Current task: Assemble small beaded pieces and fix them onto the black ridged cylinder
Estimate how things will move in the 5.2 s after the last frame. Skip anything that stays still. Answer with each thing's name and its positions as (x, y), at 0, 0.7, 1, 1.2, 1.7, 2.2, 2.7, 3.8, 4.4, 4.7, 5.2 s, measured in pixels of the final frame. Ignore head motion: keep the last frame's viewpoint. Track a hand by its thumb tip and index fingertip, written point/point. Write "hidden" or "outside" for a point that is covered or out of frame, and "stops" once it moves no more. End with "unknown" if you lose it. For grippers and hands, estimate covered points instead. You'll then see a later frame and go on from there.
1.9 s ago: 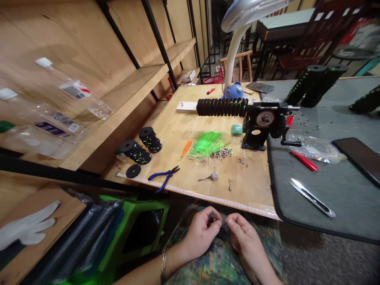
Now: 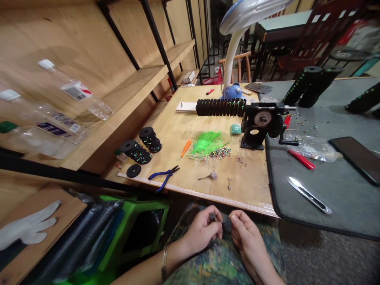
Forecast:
small dark grey bead bunch on wire stem: (212, 217) (213, 217) (213, 215) (214, 216) (211, 215) (195, 198) (211, 208) (188, 172) (187, 176) stops
larger light grey bead bunch on wire stem: (212, 176) (212, 176) (212, 176) (212, 176) (212, 176) (212, 176) (212, 176) (212, 176) (223, 190) (221, 206) (222, 209)
left hand: (221, 226)/(221, 221) (222, 223)/(220, 223) (222, 221)/(222, 223) (224, 221)/(224, 222) (218, 216)/(222, 215) (204, 197)/(207, 199) (227, 212)/(226, 215) (188, 177)/(191, 169) (222, 195)/(222, 190) (227, 212)/(224, 209) (229, 215)/(222, 213)
right hand: (233, 213)/(233, 221) (233, 213)/(233, 220) (231, 213)/(230, 221) (230, 214)/(229, 221) (221, 222)/(222, 228) (229, 220)/(233, 228) (230, 217)/(232, 225) (232, 204)/(231, 211) (235, 205)/(234, 213) (231, 207)/(230, 215) (228, 210)/(227, 216)

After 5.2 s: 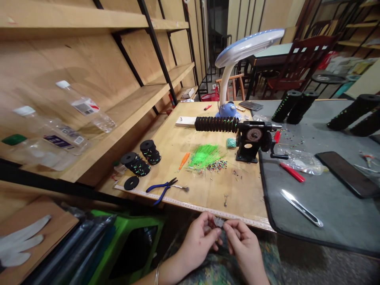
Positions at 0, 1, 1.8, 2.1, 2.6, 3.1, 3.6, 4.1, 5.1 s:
larger light grey bead bunch on wire stem: (218, 222) (217, 222) (217, 224) (218, 226) (212, 225) (208, 223) (209, 223) (210, 225) (211, 231)
left hand: (225, 228)/(219, 227) (224, 229)/(222, 229) (226, 231)/(223, 231) (226, 232)/(220, 233) (225, 231)/(219, 233) (220, 229)/(215, 234) (220, 228)/(215, 233) (221, 230)/(216, 234) (217, 236)/(217, 239)
right hand: (224, 223)/(223, 230) (224, 222)/(224, 230) (225, 224)/(224, 230) (224, 225)/(224, 231) (224, 225)/(224, 233) (217, 235)/(219, 250) (218, 232)/(220, 248) (219, 231)/(220, 246) (225, 225)/(226, 237)

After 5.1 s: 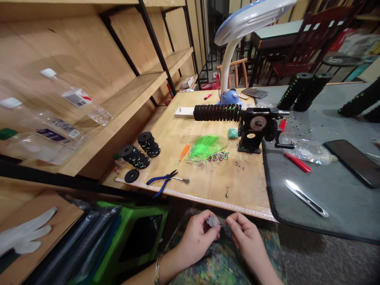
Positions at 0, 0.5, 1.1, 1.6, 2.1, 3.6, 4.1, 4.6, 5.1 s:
larger light grey bead bunch on wire stem: (212, 222) (209, 223) (195, 220) (175, 216) (190, 217) (204, 188) stops
silver thread snips: (306, 199) (306, 199) (306, 199) (306, 199) (306, 199) (306, 199) (300, 195) (274, 228) (256, 233)
left hand: (219, 226)/(218, 229) (219, 226)/(220, 228) (213, 231)/(209, 232) (190, 228)/(188, 228) (204, 224)/(203, 228) (252, 226)/(242, 228) (233, 228)/(234, 237) (231, 226)/(232, 235) (232, 228)/(233, 237)
right hand: (226, 216)/(228, 227) (223, 221)/(224, 229) (222, 223)/(219, 228) (227, 193)/(223, 195) (230, 229)/(224, 207) (253, 210)/(249, 211) (304, 204)/(302, 197) (284, 228)/(278, 224) (258, 236)/(257, 248)

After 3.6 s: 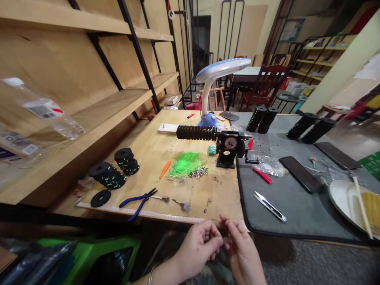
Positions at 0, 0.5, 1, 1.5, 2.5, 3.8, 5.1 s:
silver thread snips: (270, 207) (264, 203) (245, 237) (231, 244) (255, 205) (230, 200) (230, 200)
left hand: (226, 237)/(219, 242) (211, 244)/(212, 254) (209, 242)/(210, 251) (210, 244)/(211, 254) (205, 234)/(202, 241) (170, 244)/(179, 232) (161, 244)/(166, 226)
right hand: (228, 222)/(225, 224) (268, 211)/(267, 206) (254, 236)/(249, 233) (233, 248)/(233, 262) (255, 210)/(255, 201) (188, 217)/(189, 224) (174, 216)/(175, 220)

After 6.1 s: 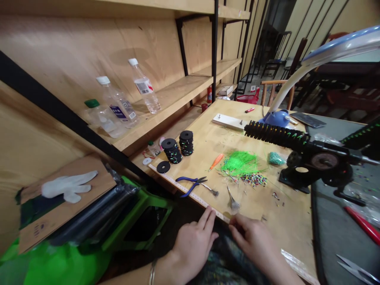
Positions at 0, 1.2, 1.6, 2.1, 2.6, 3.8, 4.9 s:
right hand: (233, 224)/(232, 231) (262, 240)/(258, 245) (259, 237)/(255, 243) (262, 237)/(258, 243) (265, 236)/(266, 246) (259, 234)/(255, 238) (264, 237)/(262, 240)

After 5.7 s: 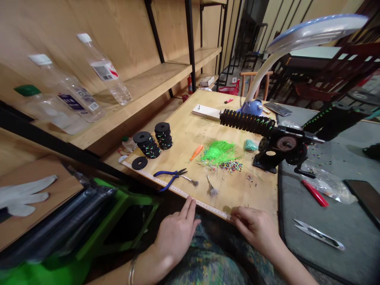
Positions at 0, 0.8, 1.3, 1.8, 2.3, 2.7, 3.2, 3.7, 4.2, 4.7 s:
left hand: (193, 217)/(195, 201) (218, 224)/(214, 230) (207, 221)/(206, 229) (215, 224)/(216, 231) (246, 230)/(244, 221) (242, 227)/(233, 231) (242, 229)/(235, 235) (226, 237)/(225, 245) (236, 230)/(234, 234) (229, 234)/(224, 241)
right hand: (236, 215)/(232, 218) (234, 228)/(229, 232) (234, 213)/(224, 208) (250, 219)/(228, 202) (247, 226)/(222, 205) (252, 217)/(246, 215) (235, 217)/(236, 226) (237, 212)/(240, 223) (234, 215)/(237, 225) (236, 212)/(240, 223)

